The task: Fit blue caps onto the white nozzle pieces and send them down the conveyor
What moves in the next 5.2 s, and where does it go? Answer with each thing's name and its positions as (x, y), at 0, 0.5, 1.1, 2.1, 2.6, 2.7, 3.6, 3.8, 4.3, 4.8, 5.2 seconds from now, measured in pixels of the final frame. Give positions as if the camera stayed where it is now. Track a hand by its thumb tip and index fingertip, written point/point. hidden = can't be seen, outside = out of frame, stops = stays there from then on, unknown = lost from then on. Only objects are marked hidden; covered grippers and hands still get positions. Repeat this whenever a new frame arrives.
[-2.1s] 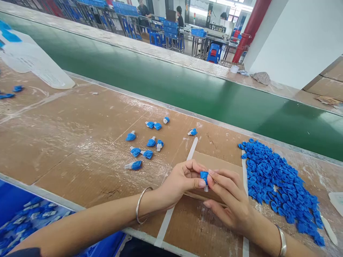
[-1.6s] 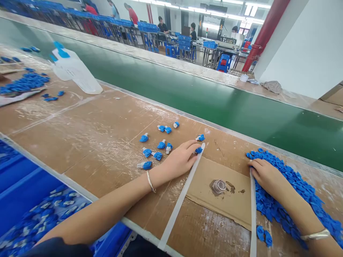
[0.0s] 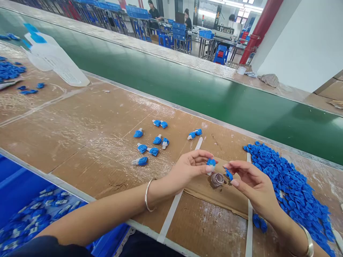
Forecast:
blue-capped white nozzle: (211, 165) (217, 176) (211, 157) (198, 140) stops
blue-capped white nozzle: (164, 124) (164, 124) (164, 124) (172, 126) (206, 156) (205, 156) (217, 179) (219, 181) (212, 175) (200, 156) (200, 156)
small blue cap: (229, 175) (224, 174) (213, 157) hidden hidden hidden hidden hidden hidden hidden hidden
small blue cap: hidden hidden hidden hidden (247, 154) (247, 154) (226, 178) (224, 179) (213, 174) hidden hidden
left hand: (215, 169)/(212, 158) (222, 185)/(216, 170) (209, 162)/(211, 157) (172, 127)/(175, 127) (210, 160)/(210, 154) (210, 162)/(210, 154) (221, 174)/(225, 174) (222, 178)/(227, 177) (216, 168)/(218, 174) (184, 140)/(188, 135) (165, 143)/(166, 144)
right hand: (231, 181)/(228, 166) (225, 180)/(225, 167) (235, 163)/(228, 156) (246, 153)/(243, 155) (247, 156)/(242, 155) (248, 156)/(242, 155) (228, 184)/(225, 169) (225, 186)/(223, 173) (220, 193)/(215, 171) (244, 153)/(236, 151) (245, 153)/(241, 150)

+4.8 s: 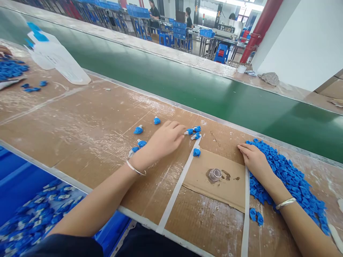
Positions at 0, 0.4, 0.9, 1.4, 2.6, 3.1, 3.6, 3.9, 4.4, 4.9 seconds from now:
blue-capped white nozzle: (167, 138) (168, 138) (198, 160) (199, 157) (209, 174) (207, 154) (202, 153) (200, 152) (197, 154) (197, 156)
small blue cap: hidden hidden hidden (224, 174) (212, 173) hidden hidden hidden hidden hidden
left hand: (183, 137)/(187, 132) (165, 139)/(166, 141) (201, 163)/(204, 159) (208, 158)/(206, 153) (215, 186)/(213, 172) (212, 161)/(211, 154) (205, 160)/(210, 145) (204, 160)/(209, 149) (205, 159)/(207, 156) (204, 148)/(212, 154)
right hand: (243, 150)/(235, 148) (243, 150)/(239, 148) (248, 157)/(237, 155) (227, 177)/(218, 166) (217, 188)/(210, 173) (244, 148)/(239, 140) (247, 146)/(241, 145) (243, 148)/(239, 148) (245, 151)/(242, 152) (246, 150)/(242, 149)

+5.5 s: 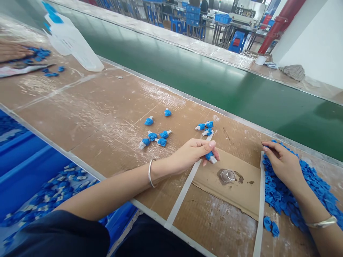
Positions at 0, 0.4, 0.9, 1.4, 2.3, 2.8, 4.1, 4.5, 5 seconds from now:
blue-capped white nozzle: (210, 156) (214, 157) (210, 152) (209, 157) (207, 160) (210, 161) (210, 158) (216, 166) (211, 167)
small blue cap: hidden (271, 144) (278, 148) (277, 150) (257, 164) (253, 167) (332, 170) (245, 180) (234, 177)
left hand: (220, 143)/(219, 160) (223, 153)/(221, 157) (219, 143)/(217, 154) (224, 150)/(215, 161) (218, 143)/(223, 162) (213, 162)/(221, 159) (215, 157)/(219, 157) (216, 169)/(226, 167) (172, 112)/(175, 104)
right hand: (264, 148)/(261, 144) (273, 144)/(270, 141) (276, 149)/(273, 141) (280, 152)/(275, 143) (259, 170)/(252, 156) (255, 172)/(248, 158) (327, 176)/(327, 160) (247, 188)/(241, 173) (237, 182)/(229, 170)

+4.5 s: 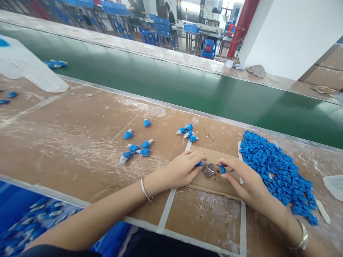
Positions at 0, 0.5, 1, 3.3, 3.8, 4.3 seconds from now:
blue-capped white nozzle: (199, 163) (194, 165) (194, 165) (194, 165) (201, 182) (199, 186)
blue-capped white nozzle: (147, 123) (148, 121) (182, 134) (171, 122) stops
small blue cap: (222, 169) (214, 169) (221, 160) hidden hidden hidden
left hand: (199, 166)/(207, 163) (150, 122)/(152, 114) (180, 136)/(183, 131) (196, 167)/(198, 158) (198, 189)/(202, 185) (195, 193)/(195, 193)
right hand: (224, 175)/(218, 164) (216, 173)/(209, 164) (223, 164)/(220, 153) unknown

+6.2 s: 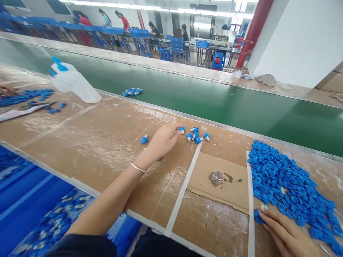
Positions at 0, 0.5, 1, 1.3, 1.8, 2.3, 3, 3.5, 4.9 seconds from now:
blue-capped white nozzle: hidden (164, 148) (175, 152) (193, 156) (206, 173) (205, 175) (185, 155) (176, 146) hidden
small blue cap: hidden hidden hidden (217, 175) (215, 172) (204, 172) hidden hidden hidden
handful of blue-capped nozzles: hidden hidden hidden hidden hidden (193, 134) (193, 134) (193, 134) (93, 198)
left hand: (180, 133)/(182, 131) (164, 150)/(165, 153) (179, 151)/(176, 150) (192, 161)/(195, 159) (208, 178)/(207, 165) (206, 179)/(202, 166) (182, 149)/(183, 147) (162, 162)/(160, 153) (99, 192)/(111, 186)

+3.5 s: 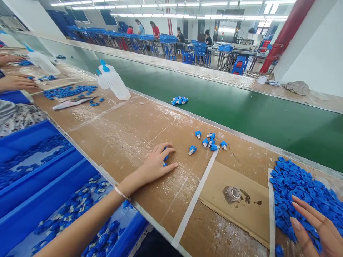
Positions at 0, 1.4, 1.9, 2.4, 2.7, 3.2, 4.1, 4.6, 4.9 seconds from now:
handful of blue-capped nozzles: (210, 141) (116, 188) hidden hidden hidden hidden hidden hidden hidden
bunch of blue and white nozzles: (180, 101) (180, 101) (204, 102) (207, 108) (206, 122) (226, 160) (218, 158) (218, 157) (210, 154)
left hand: (177, 164)/(176, 154) (120, 183)/(130, 179) (205, 110)/(200, 99) (206, 107)/(202, 108) (198, 122)/(195, 123) (210, 157)/(208, 156) (205, 165)/(209, 160) (206, 170)/(213, 165) (207, 175)/(215, 168)

